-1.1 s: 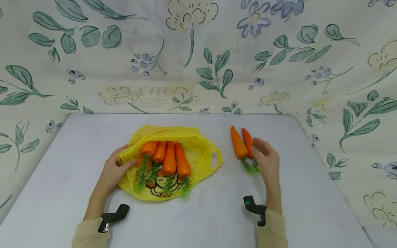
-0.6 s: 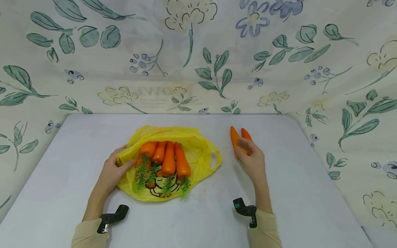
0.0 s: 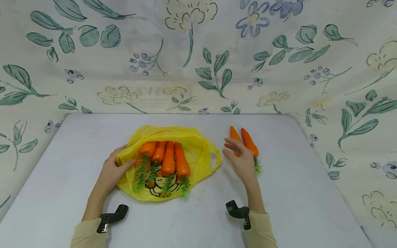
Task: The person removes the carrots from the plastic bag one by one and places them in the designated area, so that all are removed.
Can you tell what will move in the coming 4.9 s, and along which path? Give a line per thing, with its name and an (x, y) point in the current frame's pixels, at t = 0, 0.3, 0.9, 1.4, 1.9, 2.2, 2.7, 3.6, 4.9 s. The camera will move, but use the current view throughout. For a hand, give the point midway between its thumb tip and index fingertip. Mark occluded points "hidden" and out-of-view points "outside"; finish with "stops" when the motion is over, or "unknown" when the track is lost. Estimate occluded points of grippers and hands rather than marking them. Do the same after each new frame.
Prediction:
right hand: (213, 144) (206, 146) (192, 151) (183, 156) (176, 159) (174, 161) (172, 163) stops

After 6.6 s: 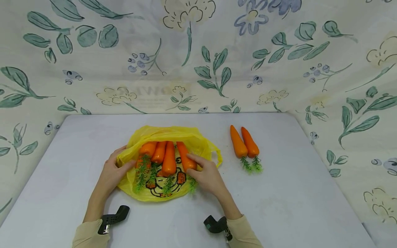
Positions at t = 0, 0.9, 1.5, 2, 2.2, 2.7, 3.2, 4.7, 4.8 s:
orange carrot with green leaves: (186, 159) (185, 159) (184, 159) (184, 159) (186, 159) (194, 153) (206, 146) (245, 135) (247, 134)
right hand: (178, 161) (177, 164) (179, 165) (180, 166) (182, 165) (190, 160) (201, 153) (239, 142) (241, 142)

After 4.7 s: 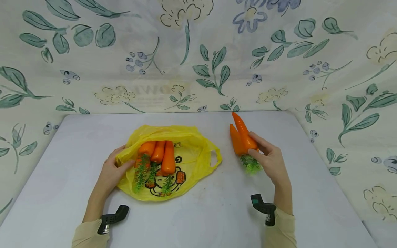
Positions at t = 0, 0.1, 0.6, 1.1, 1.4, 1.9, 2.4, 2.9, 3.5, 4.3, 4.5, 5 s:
orange carrot with green leaves: (244, 134) (247, 133) (261, 130) (267, 133) (266, 137) (260, 141) stops
right hand: (238, 141) (240, 141) (253, 137) (258, 138) (257, 142) (252, 145) (250, 145) (251, 144) (257, 146) (243, 142) (237, 142) (228, 142)

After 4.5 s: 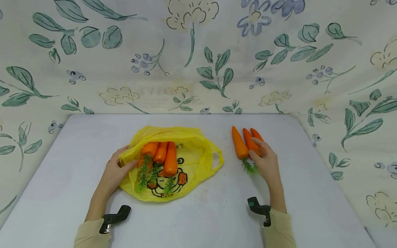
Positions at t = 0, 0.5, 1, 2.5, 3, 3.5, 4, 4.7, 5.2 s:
right hand: (240, 144) (231, 144) (216, 146) (176, 155) (165, 158) (162, 162) (158, 168) (159, 167) (161, 166)

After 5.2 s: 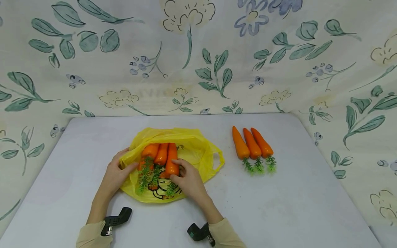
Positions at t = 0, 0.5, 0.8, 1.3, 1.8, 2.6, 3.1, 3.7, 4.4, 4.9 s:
orange carrot with green leaves: (172, 161) (173, 161) (173, 161) (173, 161) (175, 161) (182, 159) (188, 158) (195, 157) (202, 159) (211, 158)
right hand: (162, 167) (163, 167) (163, 167) (163, 166) (166, 164) (175, 159) (182, 158) (189, 157) (198, 160) (210, 158)

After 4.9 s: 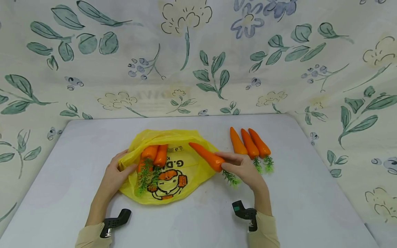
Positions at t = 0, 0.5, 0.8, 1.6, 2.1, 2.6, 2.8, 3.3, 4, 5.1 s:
orange carrot with green leaves: (209, 158) (225, 153) (232, 147) (233, 142) (228, 145) (223, 147) stops
right hand: (208, 159) (226, 155) (231, 151) (228, 147) (221, 148) (215, 150) (214, 151) (214, 152) (216, 150) (217, 149)

